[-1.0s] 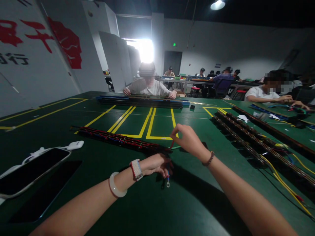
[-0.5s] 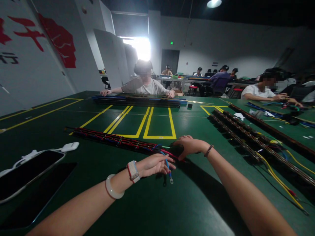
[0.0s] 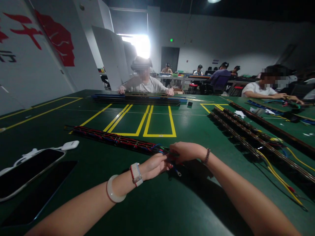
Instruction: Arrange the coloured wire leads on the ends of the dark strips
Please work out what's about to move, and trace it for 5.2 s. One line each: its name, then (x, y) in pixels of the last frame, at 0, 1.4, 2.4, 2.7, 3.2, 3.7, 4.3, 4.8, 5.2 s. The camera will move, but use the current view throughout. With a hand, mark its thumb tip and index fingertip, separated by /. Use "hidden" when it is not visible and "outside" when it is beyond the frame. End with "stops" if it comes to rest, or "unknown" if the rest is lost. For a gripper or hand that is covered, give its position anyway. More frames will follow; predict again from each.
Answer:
small black plastic end cap: (172, 156) (178, 149) (194, 142) stops
red wire lead with ring terminal: (170, 163) (173, 163) (172, 161) (172, 160) (170, 143) (153, 140) (165, 142) (165, 142) (170, 140)
blue and black wire leads with ring terminals: (173, 167) (170, 164) (169, 164) (169, 164) (171, 164) (171, 165) (152, 167) (161, 168) (164, 170)
left hand: (171, 156)/(173, 157) (171, 155)/(173, 158) (170, 154)/(173, 156) (169, 154)/(171, 157) (169, 156)/(172, 158) (169, 156)/(172, 157) (168, 158)/(161, 168) (170, 155)/(166, 167) (170, 160)/(171, 165)
right hand: (177, 164)/(173, 156) (175, 153)/(170, 154) (173, 144)/(169, 143) (177, 155)/(170, 150) (170, 136)/(169, 143) (147, 140)/(150, 138) (180, 150)/(177, 146) (181, 137)/(176, 134) (170, 136)/(167, 133)

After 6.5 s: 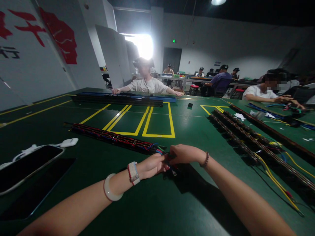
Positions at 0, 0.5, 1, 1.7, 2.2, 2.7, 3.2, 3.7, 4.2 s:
small black plastic end cap: (170, 157) (194, 145) stops
red wire lead with ring terminal: (166, 164) (165, 162) (167, 162) (164, 138) (148, 139) (158, 139) (158, 139) (158, 139) (167, 140)
blue and black wire leads with ring terminals: (170, 168) (164, 164) (165, 162) (169, 164) (167, 165) (165, 162) (150, 166) (158, 166) (157, 170)
left hand: (169, 157)/(170, 159) (167, 153)/(169, 158) (167, 153)/(170, 158) (167, 155)/(169, 158) (166, 154)/(167, 155) (166, 153)/(166, 155) (165, 155)/(157, 162) (165, 154)/(157, 168) (164, 159)/(158, 169)
right hand: (171, 164)/(172, 158) (177, 142)/(173, 144) (172, 148)/(167, 144) (162, 136)/(163, 140) (146, 138)/(149, 138) (172, 149)/(166, 144) (170, 151)/(164, 145) (170, 148)/(164, 143) (166, 142)/(164, 135)

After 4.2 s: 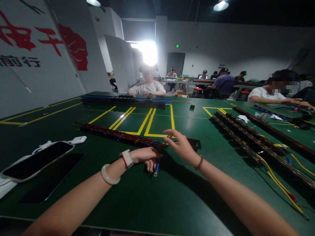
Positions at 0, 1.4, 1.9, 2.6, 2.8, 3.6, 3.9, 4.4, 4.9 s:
small black plastic end cap: (194, 144) (175, 154) (193, 144) stops
red wire lead with ring terminal: (167, 139) (170, 162) (160, 161) (169, 157) (167, 149) (155, 134) (161, 139) stops
blue and black wire leads with ring terminals: (157, 167) (166, 163) (160, 165) (165, 164) (167, 165) (167, 166) (163, 163) (149, 164) (159, 167)
left hand: (164, 157)/(158, 166) (168, 152)/(167, 157) (165, 152)/(164, 157) (166, 151)/(167, 156) (165, 152)/(168, 156) (167, 152)/(169, 156) (167, 151)/(167, 158) (165, 155)/(156, 161) (165, 152)/(161, 161)
right hand: (166, 141)/(164, 133) (169, 159)/(171, 153) (176, 143)/(171, 141) (171, 160)/(165, 154) (171, 152)/(168, 151) (154, 136)/(155, 136) (175, 148)/(170, 144) (174, 151)/(168, 146) (166, 143)/(163, 128)

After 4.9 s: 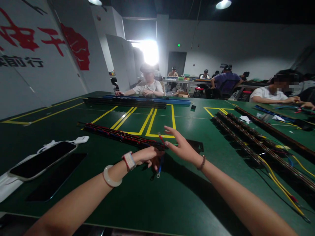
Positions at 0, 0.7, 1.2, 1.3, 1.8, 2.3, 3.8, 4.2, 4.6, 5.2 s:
small black plastic end cap: (196, 146) (180, 145) (176, 151) (176, 152) (183, 146) (193, 142) stops
red wire lead with ring terminal: (162, 140) (171, 150) (174, 156) (173, 158) (172, 157) (173, 156) (158, 131) (157, 133) (164, 136) (164, 136)
blue and black wire leads with ring terminals: (160, 168) (169, 161) (174, 155) (174, 157) (172, 159) (170, 159) (171, 161) (171, 161) (169, 159) (153, 160)
left hand: (167, 153)/(162, 161) (169, 152)/(172, 158) (172, 149)/(176, 152) (172, 150)/(176, 152) (171, 151)/(173, 154) (170, 150)/(173, 155) (170, 153)/(170, 155) (171, 153)/(171, 155) (170, 151)/(171, 155) (168, 154)/(161, 160)
right hand: (167, 144)/(165, 129) (181, 153)/(175, 140) (179, 161)/(174, 152) (179, 161)/(175, 152) (180, 147)/(172, 145) (178, 143)/(170, 141) (156, 130)/(159, 132) (155, 134)/(157, 132) (177, 151)/(172, 144) (177, 153)/(171, 149)

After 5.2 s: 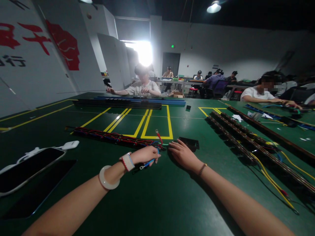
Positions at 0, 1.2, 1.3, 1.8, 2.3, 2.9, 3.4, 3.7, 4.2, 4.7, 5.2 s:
small black plastic end cap: (190, 144) (190, 144) (177, 143) (169, 150) (167, 153) (187, 141) stops
red wire lead with ring terminal: (160, 138) (168, 146) (167, 149) (166, 155) (166, 163) (165, 163) (166, 161) (168, 160) (171, 143) (154, 135) (161, 134)
blue and black wire leads with ring terminals: (149, 163) (163, 161) (164, 160) (167, 161) (168, 164) (164, 164) (164, 162) (166, 162) (167, 161) (168, 164) (167, 162)
left hand: (164, 156)/(157, 163) (165, 152)/(165, 157) (165, 152)/(165, 157) stops
right hand: (173, 154)/(167, 150) (174, 145)/(171, 136) (174, 151)/(170, 140) (172, 156)/(171, 152) (170, 162)/(168, 154) (175, 142)/(170, 143) (172, 144)/(167, 141) (174, 160)/(165, 153) (172, 139)/(169, 145) (152, 133)/(154, 135) (166, 137)/(166, 132)

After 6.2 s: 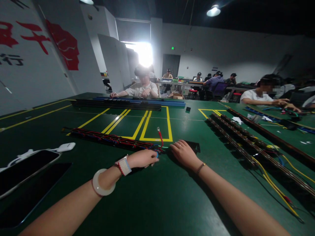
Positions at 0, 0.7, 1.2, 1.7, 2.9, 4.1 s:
small black plastic end cap: (192, 146) (192, 146) (192, 146) (172, 151) (169, 158) (192, 142)
red wire lead with ring terminal: (161, 136) (161, 136) (168, 148) (167, 157) (164, 161) (167, 163)
blue and black wire leads with ring terminals: (157, 157) (156, 172) (162, 167) (165, 164) stops
left hand: (162, 161)/(155, 165) (167, 160)/(159, 166) (166, 158)/(165, 164) (168, 156)/(169, 159) (168, 153)/(170, 159) (169, 154)/(170, 159)
right hand: (173, 151)/(170, 148) (157, 146)/(159, 126) (174, 145)/(171, 135) (172, 163)/(168, 149) (170, 171)/(166, 158) (173, 146)/(169, 144)

